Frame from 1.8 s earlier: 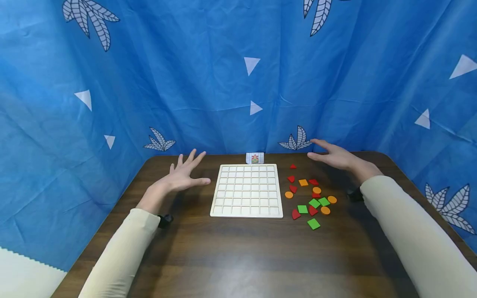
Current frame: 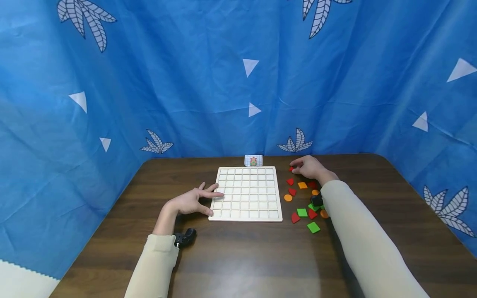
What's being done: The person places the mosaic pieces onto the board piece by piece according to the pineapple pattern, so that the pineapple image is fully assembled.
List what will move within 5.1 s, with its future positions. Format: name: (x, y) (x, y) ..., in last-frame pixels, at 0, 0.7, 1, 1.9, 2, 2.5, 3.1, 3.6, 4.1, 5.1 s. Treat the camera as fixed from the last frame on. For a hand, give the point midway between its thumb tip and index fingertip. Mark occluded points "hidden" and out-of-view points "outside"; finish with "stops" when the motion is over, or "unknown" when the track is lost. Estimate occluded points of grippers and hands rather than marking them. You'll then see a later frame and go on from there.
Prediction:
red triangle tile: (291, 169) (291, 169) (284, 164) (247, 173) (247, 174) stops
right hand: (293, 169) (292, 168) (284, 165) (248, 174) (247, 175) (246, 177) (247, 178) (256, 176) (276, 175) (317, 184)

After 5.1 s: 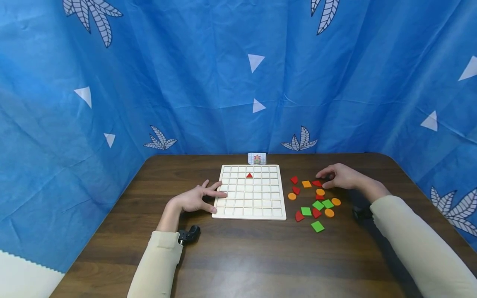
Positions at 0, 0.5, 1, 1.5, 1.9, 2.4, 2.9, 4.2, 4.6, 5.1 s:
red quarter-circle tile: (317, 183) (317, 183) (305, 178) (280, 175) (261, 178) (247, 179) (241, 181) stops
right hand: (321, 183) (320, 185) (308, 180) (283, 178) (263, 181) (247, 182) (242, 184) (256, 187) (272, 189) (295, 192)

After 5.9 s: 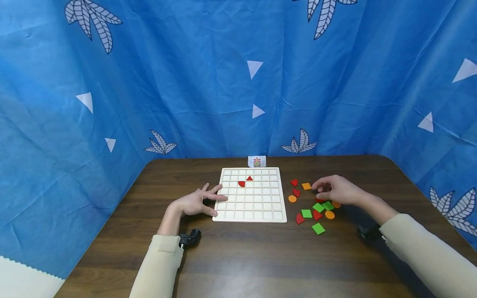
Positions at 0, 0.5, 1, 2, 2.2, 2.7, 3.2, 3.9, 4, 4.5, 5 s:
red quarter-circle tile: (320, 200) (320, 200) (312, 196) (313, 198) (314, 199) (313, 200) (307, 196) (275, 184) (270, 183) (259, 183) (257, 184)
right hand: (315, 195) (320, 198) (317, 200) (314, 197) (317, 200) (312, 204) (306, 199) (274, 188) (270, 187) (258, 186) (257, 185)

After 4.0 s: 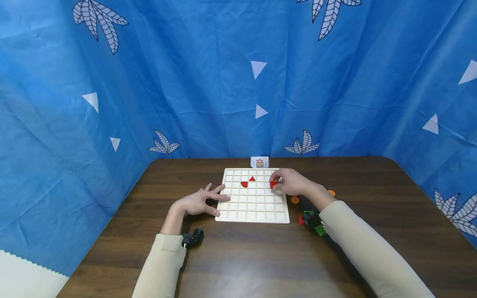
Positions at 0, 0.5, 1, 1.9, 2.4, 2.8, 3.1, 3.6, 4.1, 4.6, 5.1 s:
red quarter-circle tile: (273, 184) (262, 183) stops
orange square tile: (309, 187) (309, 187) (309, 187) (309, 187) (309, 187) (309, 187) (309, 189) (303, 183) (283, 177) (260, 177) (252, 185)
right hand: (272, 187) (261, 186) (260, 186) (282, 184) (304, 185) (311, 189) (312, 190) (306, 185) (284, 179) (260, 179) (253, 186)

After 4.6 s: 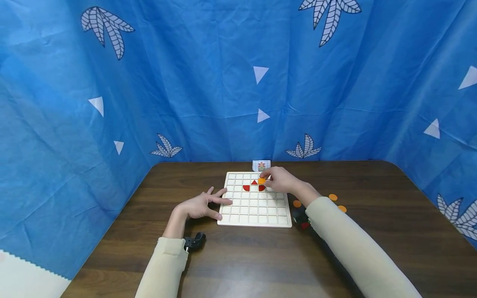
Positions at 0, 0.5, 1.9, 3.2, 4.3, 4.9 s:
orange square tile: (262, 180) (254, 188) stops
red quarter-circle tile: hidden hidden hidden (299, 186) (274, 183) (247, 191)
right hand: (262, 182) (255, 189) (276, 187) (298, 189) (273, 186) (245, 194)

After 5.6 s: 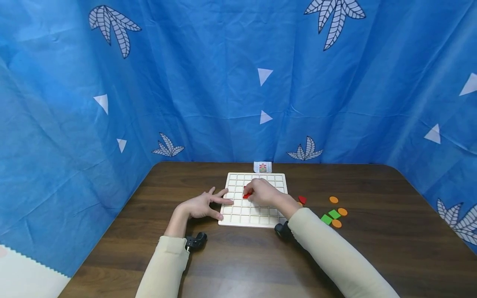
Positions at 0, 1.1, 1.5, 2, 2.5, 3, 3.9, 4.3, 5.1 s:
orange round tile: (334, 199) (334, 199) (334, 199) (334, 199) (334, 199) (333, 199) (316, 194) (299, 190) (262, 190)
right hand: (246, 200) (252, 197) (271, 194) (294, 194) (321, 196) (335, 202) (317, 196) (299, 192) (262, 195)

